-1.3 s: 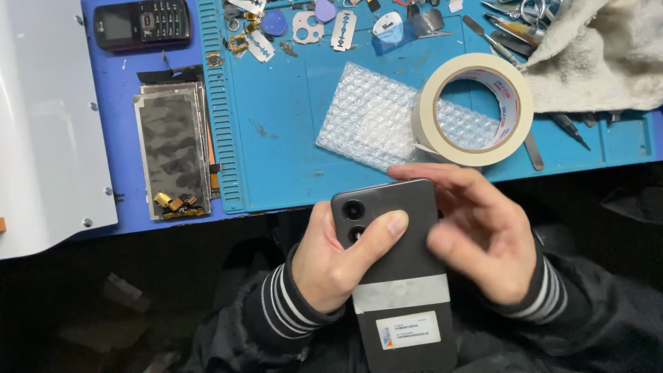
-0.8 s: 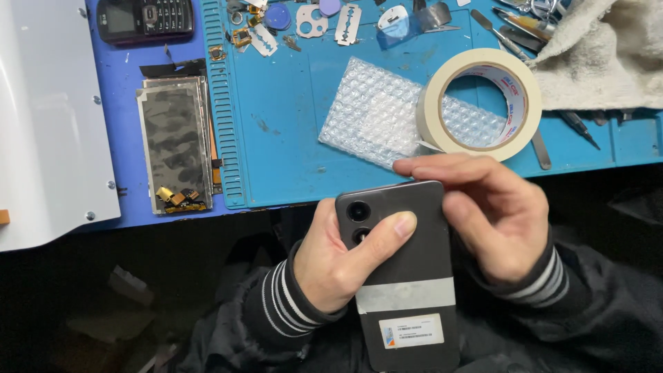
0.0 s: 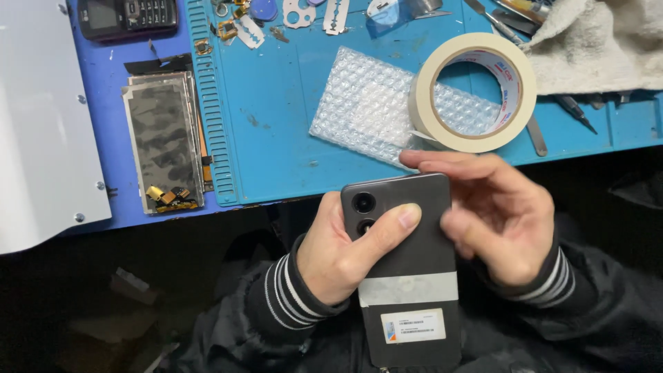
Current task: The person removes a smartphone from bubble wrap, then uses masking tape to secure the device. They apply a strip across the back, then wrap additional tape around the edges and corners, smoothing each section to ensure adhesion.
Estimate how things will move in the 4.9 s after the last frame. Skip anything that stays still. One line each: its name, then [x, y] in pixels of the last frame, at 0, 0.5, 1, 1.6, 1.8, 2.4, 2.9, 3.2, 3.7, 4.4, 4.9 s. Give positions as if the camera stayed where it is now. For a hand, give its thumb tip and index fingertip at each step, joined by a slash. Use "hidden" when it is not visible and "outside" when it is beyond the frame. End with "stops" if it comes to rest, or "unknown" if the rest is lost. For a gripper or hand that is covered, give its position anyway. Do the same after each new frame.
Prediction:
black smartphone with tape strip: [404, 273] [400, 270] [396, 271] [393, 268] [400, 268] [403, 276] [405, 287] [414, 285] [419, 220] [273, 104] [323, 153]
left hand: [409, 216]/[420, 225] [406, 216]/[421, 218] [399, 215]/[410, 224] [387, 212]/[401, 214] [397, 212]/[406, 219] [407, 224]/[414, 233] [414, 240]/[408, 247] [423, 239]/[417, 250] [397, 266]/[408, 236] [227, 84]/[191, 36] [311, 120]/[228, 68]
right hand: [438, 226]/[433, 168] [433, 240]/[426, 168] [426, 249]/[424, 168] [441, 303]/[405, 154] [441, 183]/[419, 147] [455, 188]/[441, 178] [389, 194]/[455, 179] [394, 203]/[440, 191] [423, 135]/[425, 141] [416, 179]/[393, 142] [392, 130]/[404, 167]

